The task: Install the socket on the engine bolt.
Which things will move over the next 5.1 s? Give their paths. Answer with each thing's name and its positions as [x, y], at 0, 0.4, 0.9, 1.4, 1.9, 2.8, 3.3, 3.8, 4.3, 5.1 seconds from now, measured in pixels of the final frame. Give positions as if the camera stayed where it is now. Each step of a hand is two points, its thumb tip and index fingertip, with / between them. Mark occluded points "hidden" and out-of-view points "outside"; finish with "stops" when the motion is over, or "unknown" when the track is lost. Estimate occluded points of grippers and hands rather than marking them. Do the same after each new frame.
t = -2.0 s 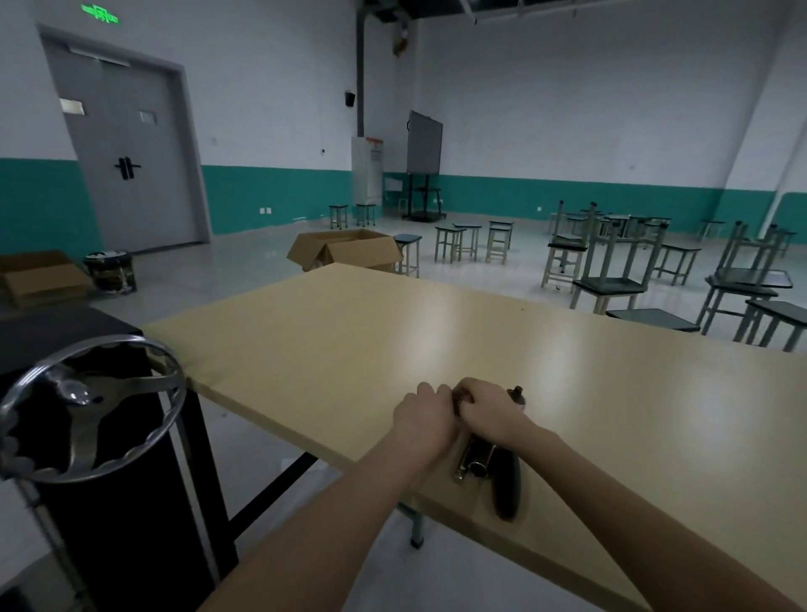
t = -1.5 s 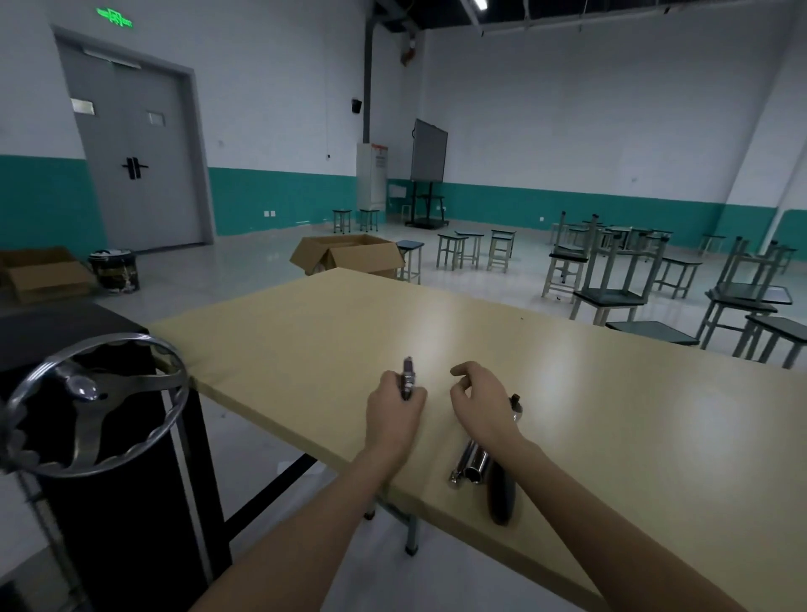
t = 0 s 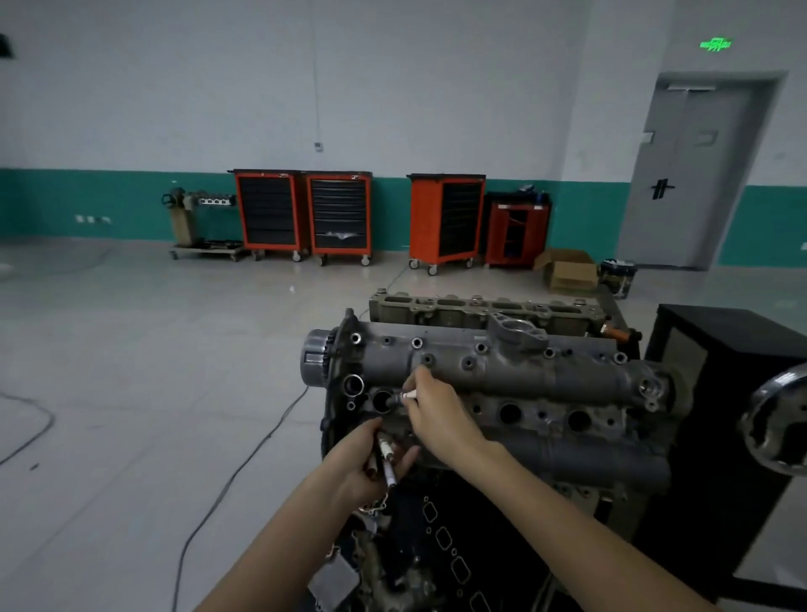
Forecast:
white spark plug: [403, 396] [393, 399] [380, 401] hidden hidden hidden hidden hidden hidden hidden
white spark plug: [385, 445] [365, 450] [364, 438] [367, 441] [432, 419] hidden hidden hidden hidden hidden
white spark plug: [388, 471] [362, 466] [363, 457] [365, 457] [418, 444] [419, 437] [428, 438] [466, 440] [533, 423] hidden
white spark plug: [372, 463] [347, 462] [348, 457] [351, 457] [370, 452] [404, 442] [412, 442] [451, 442] [488, 449] [480, 447]
left hand: [389, 417]/[397, 431] [364, 415]/[379, 423] [370, 424]/[374, 419] [372, 422]/[374, 419] [418, 396]/[429, 406] [422, 414]/[434, 407] [430, 413]/[437, 400] [459, 410]/[480, 403] [492, 429]/[513, 424] [479, 426]/[495, 418]
right hand: [403, 393]/[408, 390] [387, 425]/[377, 405] [382, 396]/[385, 391] [380, 392]/[390, 389] [419, 426]/[436, 421] [440, 425]/[444, 399] [439, 413]/[443, 402] [472, 399]/[475, 428] [525, 414]/[537, 414] [504, 406]/[510, 400]

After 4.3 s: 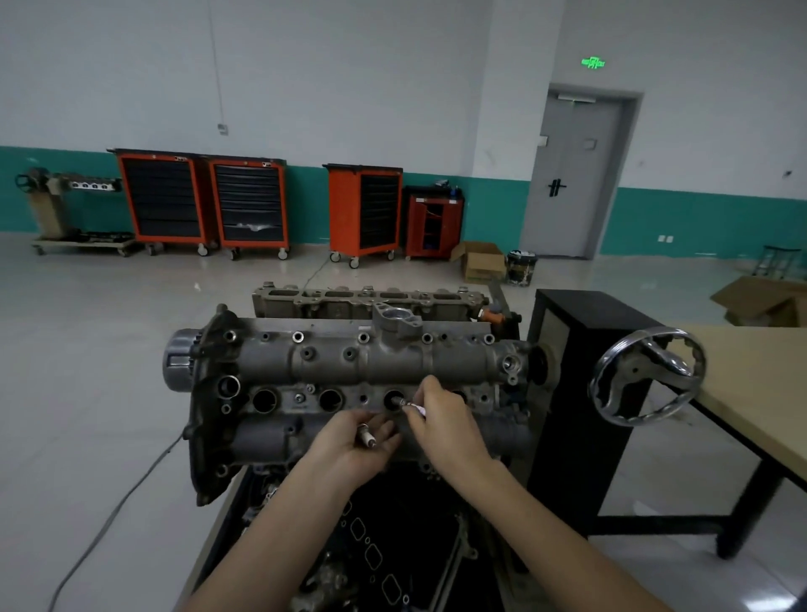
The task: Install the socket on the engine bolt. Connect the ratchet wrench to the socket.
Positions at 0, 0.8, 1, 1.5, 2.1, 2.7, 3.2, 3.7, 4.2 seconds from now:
white spark plug: [367, 437] [362, 435] [355, 438] [434, 428] [455, 401] hidden hidden hidden hidden
left hand: [375, 416]/[393, 410] [362, 415]/[381, 406] [360, 416]/[382, 408] [440, 410]/[458, 407] [445, 432]/[464, 429] [475, 419]/[470, 427] outside outside outside
right hand: [405, 399]/[416, 397] [388, 393]/[395, 386] [392, 392]/[397, 382] [431, 427]/[437, 421] [452, 401]/[462, 401] [476, 397]/[474, 397] outside outside outside

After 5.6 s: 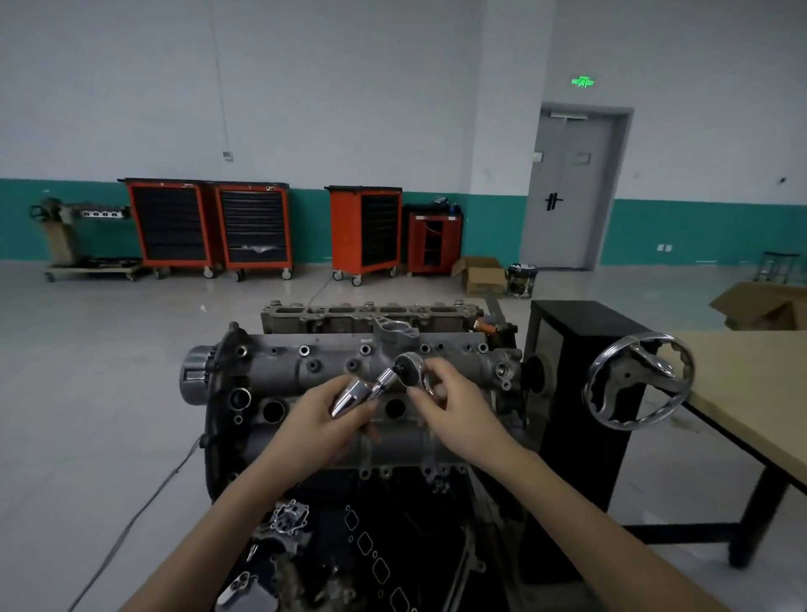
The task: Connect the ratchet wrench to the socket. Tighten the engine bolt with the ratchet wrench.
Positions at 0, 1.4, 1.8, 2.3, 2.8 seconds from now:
ratchet wrench with black handle: [429, 385] [470, 404] [453, 391] [450, 385] [431, 361]
chrome extension bar: [368, 395] [379, 379] [353, 380] [353, 364] [336, 362]
chrome deep socket: [349, 397] [303, 354] [279, 381] [287, 376] [267, 380]
left hand: [376, 401]/[371, 407] [297, 315]/[323, 352] [271, 345]/[290, 344] [314, 371]/[321, 369] [296, 379]/[279, 394]
right hand: [407, 386]/[407, 376] [432, 349]/[430, 369] [416, 344]/[425, 375] [414, 332]/[424, 363] [395, 318]/[413, 348]

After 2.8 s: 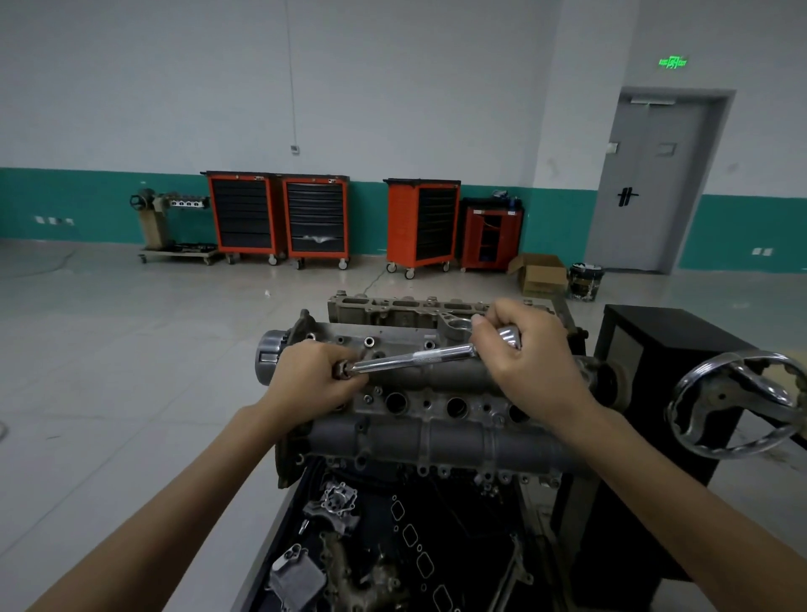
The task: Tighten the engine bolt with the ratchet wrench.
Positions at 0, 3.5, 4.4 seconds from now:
ratchet wrench with black handle: [517, 366] [353, 437] [379, 416]
left hand: [364, 370]/[348, 384] [323, 428]/[340, 393] [334, 402]/[339, 388]
right hand: [473, 317]/[491, 350] [326, 449]/[329, 442] [385, 418]/[399, 406]

